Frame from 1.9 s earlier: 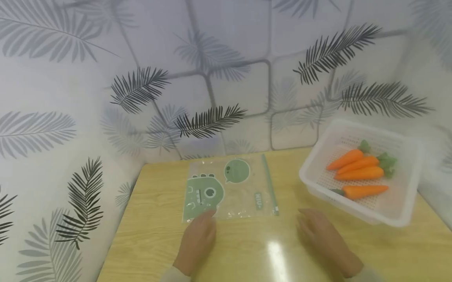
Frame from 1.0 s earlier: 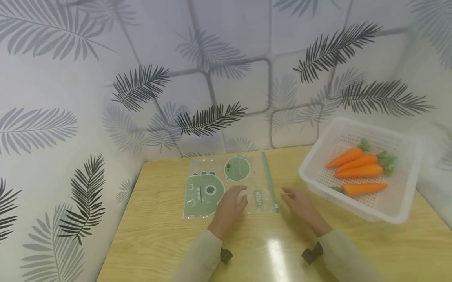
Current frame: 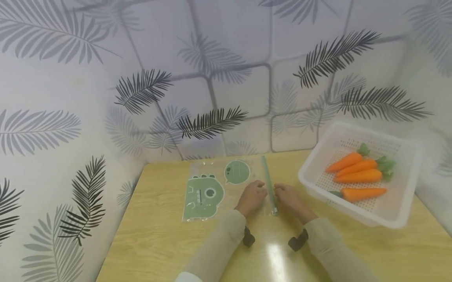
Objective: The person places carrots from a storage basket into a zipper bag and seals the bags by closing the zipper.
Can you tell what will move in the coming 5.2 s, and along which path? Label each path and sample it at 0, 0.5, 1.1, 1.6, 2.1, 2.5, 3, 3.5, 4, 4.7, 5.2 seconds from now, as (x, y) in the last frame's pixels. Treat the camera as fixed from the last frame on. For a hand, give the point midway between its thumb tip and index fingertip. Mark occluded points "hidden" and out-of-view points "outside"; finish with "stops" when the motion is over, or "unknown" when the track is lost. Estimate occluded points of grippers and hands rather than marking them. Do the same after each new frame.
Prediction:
clear zipper bag with green dinosaur print: (229, 188) (229, 189) (228, 193) (228, 193) (226, 194) (225, 198) (225, 199) (225, 198) (225, 198) (224, 196) (221, 201)
left hand: (263, 183) (264, 184) (264, 186) (263, 187) (259, 191) (259, 197) (258, 194) (253, 191) (248, 185) (245, 182) (243, 186)
right hand: (272, 183) (270, 185) (268, 186) (265, 187) (272, 186) (268, 189) (265, 192) (269, 193) (272, 192) (272, 190) (269, 190)

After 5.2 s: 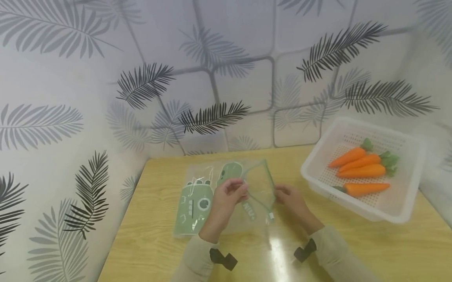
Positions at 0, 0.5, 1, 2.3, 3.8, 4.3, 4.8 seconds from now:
left hand: (246, 181) (244, 181) (244, 184) (253, 192) (242, 188) (236, 185) (235, 185)
right hand: (271, 185) (269, 182) (265, 165) (260, 158) (267, 158) stops

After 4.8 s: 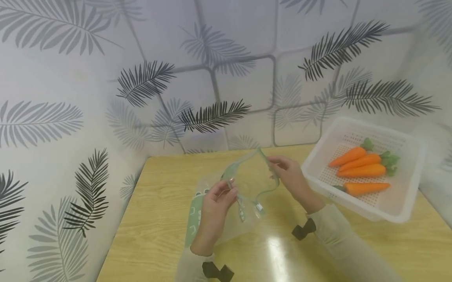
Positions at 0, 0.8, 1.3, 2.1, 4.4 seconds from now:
right hand: (266, 160) (281, 162) (306, 164) (351, 153) (335, 177)

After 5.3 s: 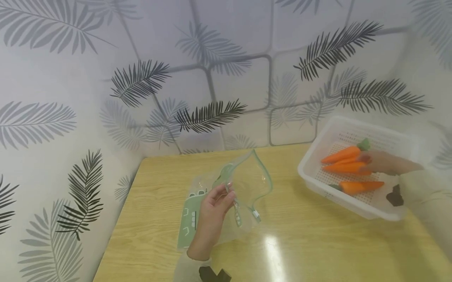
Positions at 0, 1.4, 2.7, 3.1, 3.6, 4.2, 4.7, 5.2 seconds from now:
orange carrot with green top: (351, 168) (337, 144) (294, 164) (280, 178) (272, 188) (264, 190) (258, 187) (252, 178)
right hand: (345, 165) (338, 143) (302, 161) (288, 173) (279, 181) (270, 183) (264, 181) (259, 173)

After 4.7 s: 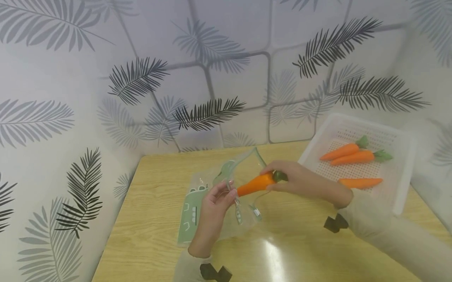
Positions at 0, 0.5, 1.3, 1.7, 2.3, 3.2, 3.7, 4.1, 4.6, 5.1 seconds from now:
orange carrot with green top: (256, 184) (251, 175) (244, 177) hidden hidden hidden hidden hidden hidden hidden
right hand: (263, 179) (258, 171) (249, 170) (255, 171) (274, 162) (317, 160) (327, 174) (330, 180) (330, 182) (332, 186)

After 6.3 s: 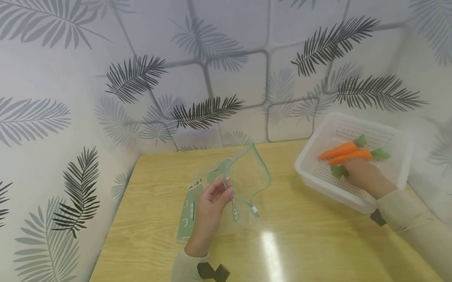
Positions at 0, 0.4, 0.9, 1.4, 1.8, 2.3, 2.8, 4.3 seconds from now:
orange carrot with green top: (347, 171) (349, 165) (343, 159) (330, 145) (319, 142) (301, 145) (282, 149) (251, 159)
right hand: (335, 172) (331, 162) (332, 155) (331, 137) (326, 134) (311, 136) (293, 140) (259, 155)

